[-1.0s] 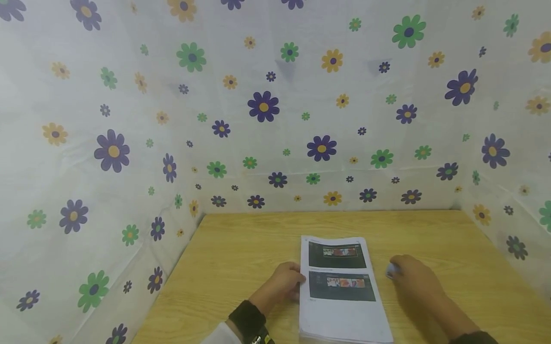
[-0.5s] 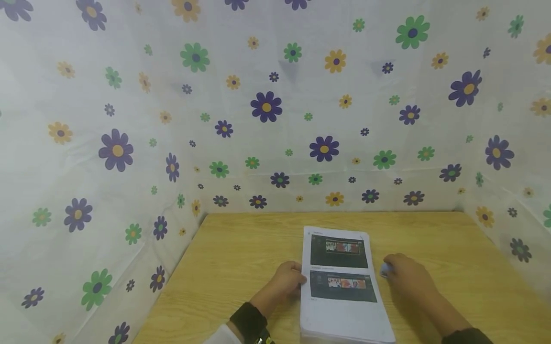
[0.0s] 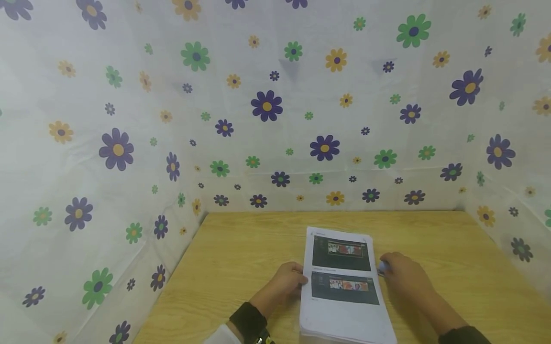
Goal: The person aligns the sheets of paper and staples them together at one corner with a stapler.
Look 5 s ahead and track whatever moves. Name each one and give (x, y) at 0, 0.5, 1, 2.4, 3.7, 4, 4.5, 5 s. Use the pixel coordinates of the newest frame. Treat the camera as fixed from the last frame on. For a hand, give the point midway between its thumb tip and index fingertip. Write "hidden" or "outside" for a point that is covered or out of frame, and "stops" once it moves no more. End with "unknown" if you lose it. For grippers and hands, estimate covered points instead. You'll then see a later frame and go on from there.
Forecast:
small blue stapler: (383, 268) (381, 266) (379, 266) (374, 247) (375, 249) (376, 248) hidden hidden
right hand: (369, 260) (366, 259) (364, 257) (360, 240) (359, 242) (357, 234) (346, 218) (341, 221)

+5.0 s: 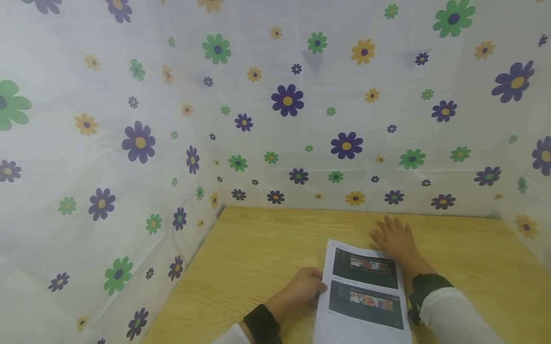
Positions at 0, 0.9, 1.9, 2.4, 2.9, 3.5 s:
right hand: (361, 223) (356, 228) (355, 228) (364, 218) (371, 235) unknown

